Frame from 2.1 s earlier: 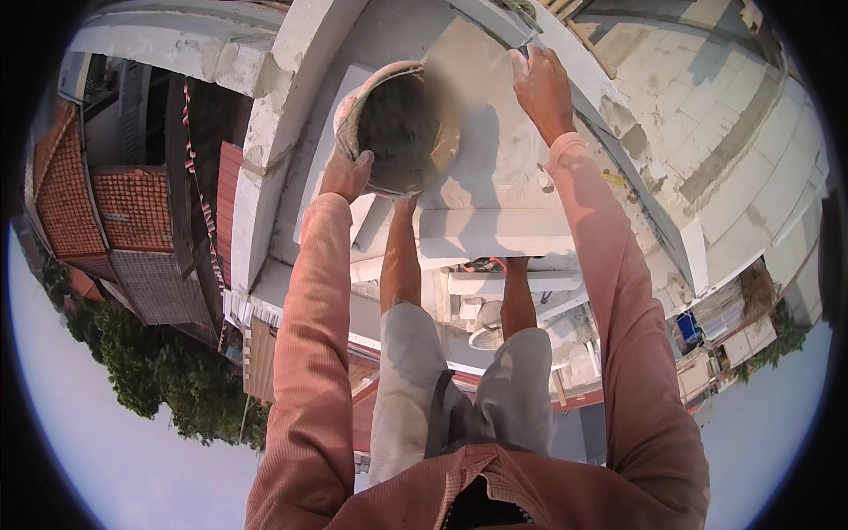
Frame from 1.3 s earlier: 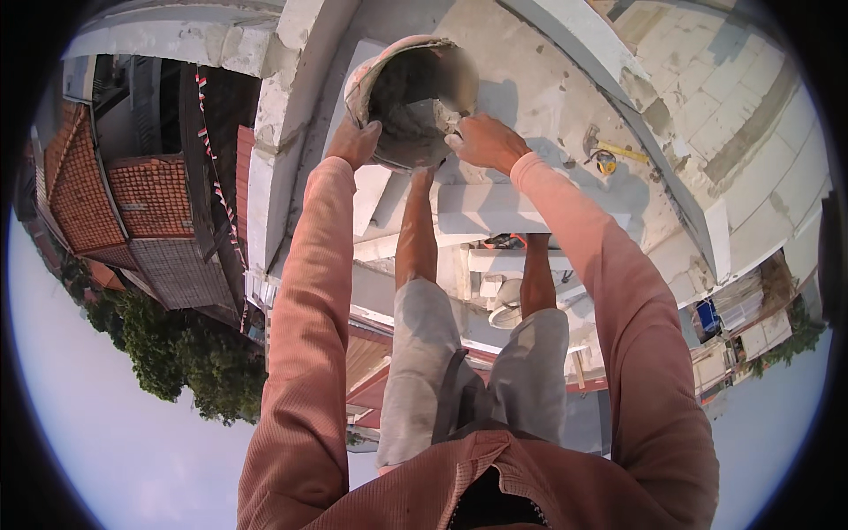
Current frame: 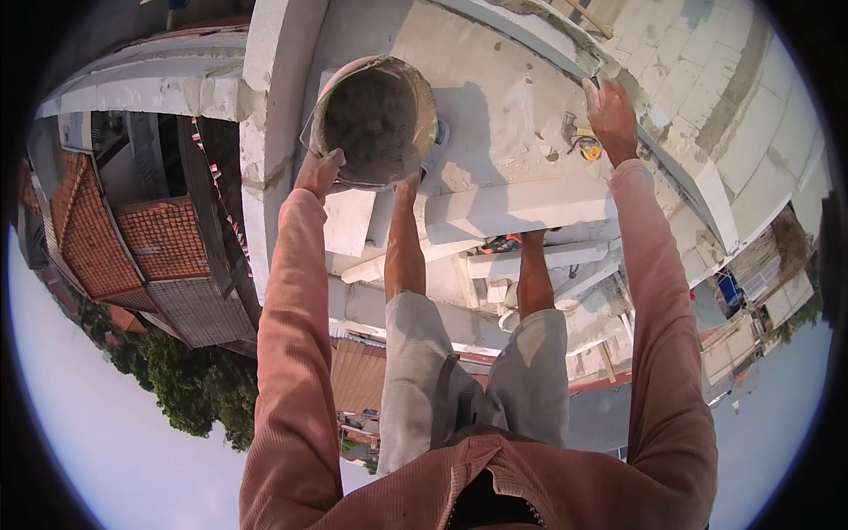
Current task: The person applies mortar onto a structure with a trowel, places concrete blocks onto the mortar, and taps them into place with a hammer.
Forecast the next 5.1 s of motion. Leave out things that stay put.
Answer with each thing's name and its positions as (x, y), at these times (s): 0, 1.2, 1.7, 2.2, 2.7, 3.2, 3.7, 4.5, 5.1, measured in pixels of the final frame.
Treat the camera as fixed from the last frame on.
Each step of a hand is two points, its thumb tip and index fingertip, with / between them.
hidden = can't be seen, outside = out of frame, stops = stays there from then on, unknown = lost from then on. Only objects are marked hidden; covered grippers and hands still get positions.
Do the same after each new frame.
orange-handled trowel: (591, 77) (423, 134) (611, 89) (623, 116) (490, 48) (326, 30) (305, 12) (554, 71) (605, 131)
left hand: (340, 155)/(339, 139) (337, 148)/(331, 121) (333, 153)/(329, 129) (341, 147)/(336, 130) (346, 147)/(338, 127) (358, 147)/(335, 116) (353, 147)/(333, 115) (345, 143)/(340, 119) (353, 140)/(349, 128)
right hand: (588, 86)/(599, 77) (453, 145)/(462, 150) (607, 104)/(614, 96) (618, 130)/(627, 120) (496, 56)/(505, 77) (331, 3)/(321, 19) (295, 24)/(306, 27) (544, 97)/(550, 95) (605, 146)/(601, 157)

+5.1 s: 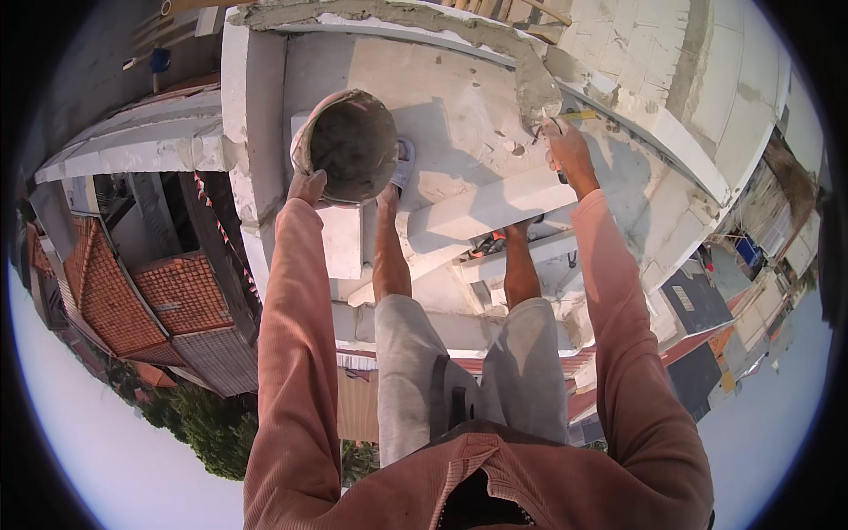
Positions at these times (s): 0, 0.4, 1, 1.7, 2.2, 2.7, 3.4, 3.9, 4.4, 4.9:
mortar bucket: (346, 146) (340, 150) (339, 150) (330, 155) (335, 154) (341, 149) (337, 152) (302, 186) (299, 172) (299, 172)
orange-handled trowel: (543, 109) (449, 136) (370, 154) (324, 9) (295, 21) hidden hidden (269, 177) (328, 170) (328, 170)
left hand: (322, 172)/(319, 162) (319, 175)/(309, 158) (313, 174)/(309, 159) (306, 184)/(306, 170) (311, 182)/(310, 174) (318, 177)/(301, 155) (317, 182)/(302, 162) (281, 220)/(284, 211) (414, 239)/(408, 235) (448, 230)/(449, 198)
right hand: (546, 122)/(547, 134) (467, 142)/(474, 155) (390, 160)/(409, 162) (313, 26)/(324, 14) (250, 32)/(266, 17) (188, 19)/(203, 1) (257, 6)/outside (289, 186)/(316, 183) (439, 188)/(442, 166) (549, 187)/(534, 172)

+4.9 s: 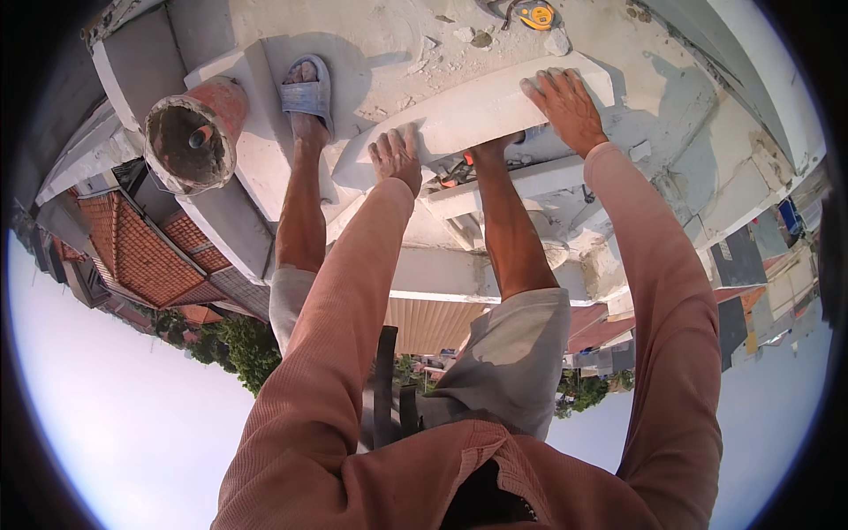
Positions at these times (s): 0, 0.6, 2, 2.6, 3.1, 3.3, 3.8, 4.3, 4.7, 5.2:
long white concrete block: (477, 117) (286, 148) hidden hidden hidden hidden outside (197, 10) outside hidden
yellow-handled claw hammer: (497, 8) (497, 8) (497, 8) (497, 8) (497, 8) (497, 8) (497, 8) (563, 28) (493, 66) hidden
left hand: (413, 164)/(409, 123) (277, 122)/(315, 39) (114, 42)/(128, 0) unknown
right hand: (552, 103)/(528, 81) (635, 199)/(663, 135) unknown

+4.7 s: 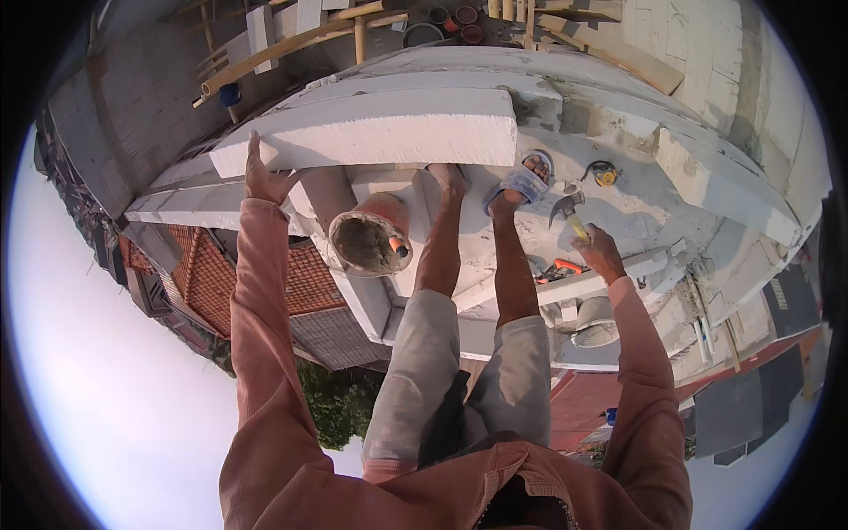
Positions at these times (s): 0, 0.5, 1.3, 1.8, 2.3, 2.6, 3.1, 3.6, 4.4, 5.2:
long white concrete block: (371, 132) (355, 129) (326, 127) (310, 140) (327, 134) (320, 135) (356, 119) (357, 128) (348, 122) (359, 115)
yellow-handled claw hammer: (575, 223) (380, 230) (178, 222) (180, 258) (211, 215) (187, 243) (180, 198) (368, 52) (179, 152) (255, 152)
left hand: (253, 134)/(277, 134) (293, 146)/(287, 155) (295, 144)/(297, 140) (283, 156)/(284, 157) (296, 148)/(297, 149) (290, 150)/(295, 147) (320, 150)/(306, 144) (358, 111)/(367, 121) (358, 97)/(319, 145) (379, 81)/(343, 140)
right hand: (571, 241)/(581, 234) (518, 266)/(522, 228) (274, 193)/(256, 169) (258, 249)/(252, 225) (274, 215)/(277, 193) (257, 237)/(257, 214) (273, 178)/(275, 160) (462, 63)/(500, 83) (281, 105)/(278, 81) (317, 115)/(323, 90)

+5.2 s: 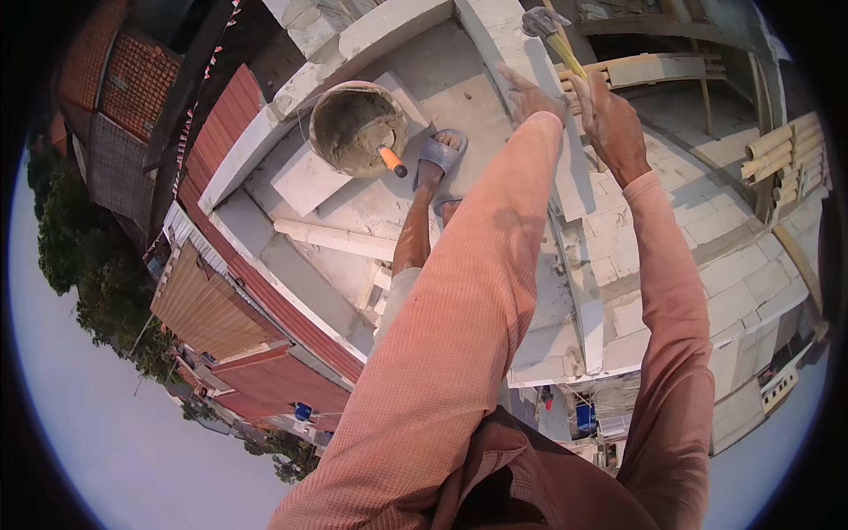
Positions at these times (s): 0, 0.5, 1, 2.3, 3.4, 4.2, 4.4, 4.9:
long white concrete block: (527, 86) (530, 76) (517, 60) (517, 89) (524, 55) (529, 61) (539, 52) (537, 58)
yellow-handled claw hammer: (564, 53) (555, 11) (512, 22) (537, 196) (666, 39) outside outside outside
left hand: (566, 103)/(490, 72) (560, 98)/(492, 66) (543, 69)/(477, 71) (529, 86)/(500, 90) (574, 101)/(508, 96) (563, 105)/(511, 103) (571, 98)/(518, 96) unknown
right hand: (574, 91)/(590, 91) (553, 29)/(574, 34) (527, 51)/(550, 55) (511, 233)/(530, 224) (698, 66)/(690, 74) outside outside outside

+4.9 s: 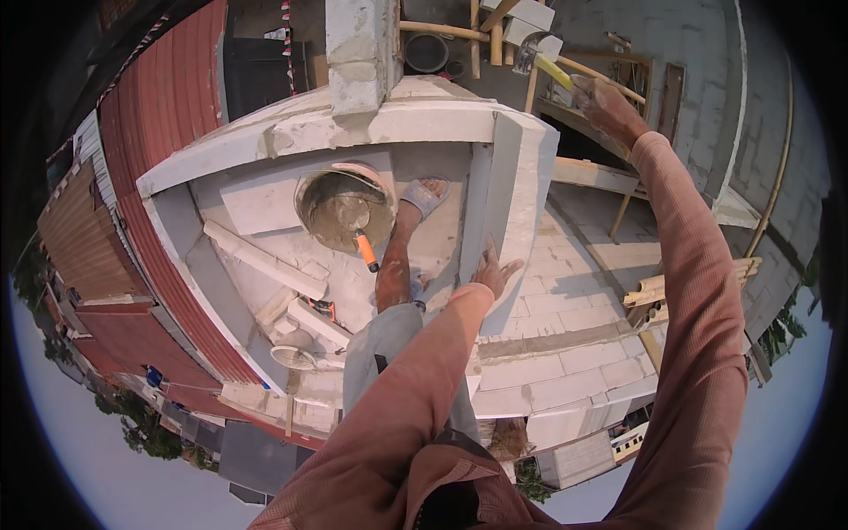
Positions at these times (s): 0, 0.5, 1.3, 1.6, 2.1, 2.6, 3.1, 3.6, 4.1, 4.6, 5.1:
long white concrete block: (513, 212) (509, 214) (503, 183) (494, 241) stops
yellow-handled claw hammer: (554, 72) (542, 103) (532, 213) (543, 336) (477, 352) (543, 236) (546, 235) (513, 296) (515, 307) (476, 319) (463, 341)
right hand: (570, 86)/(571, 93) (557, 115)/(555, 120) (530, 253)/(538, 247) (522, 355)/(521, 349) (464, 374)/(464, 366) (539, 246)/(530, 244) (539, 247)/(527, 254) (511, 306)/(501, 315) (498, 328)/(501, 323) (465, 343)/(476, 339) (452, 362)/(457, 355)

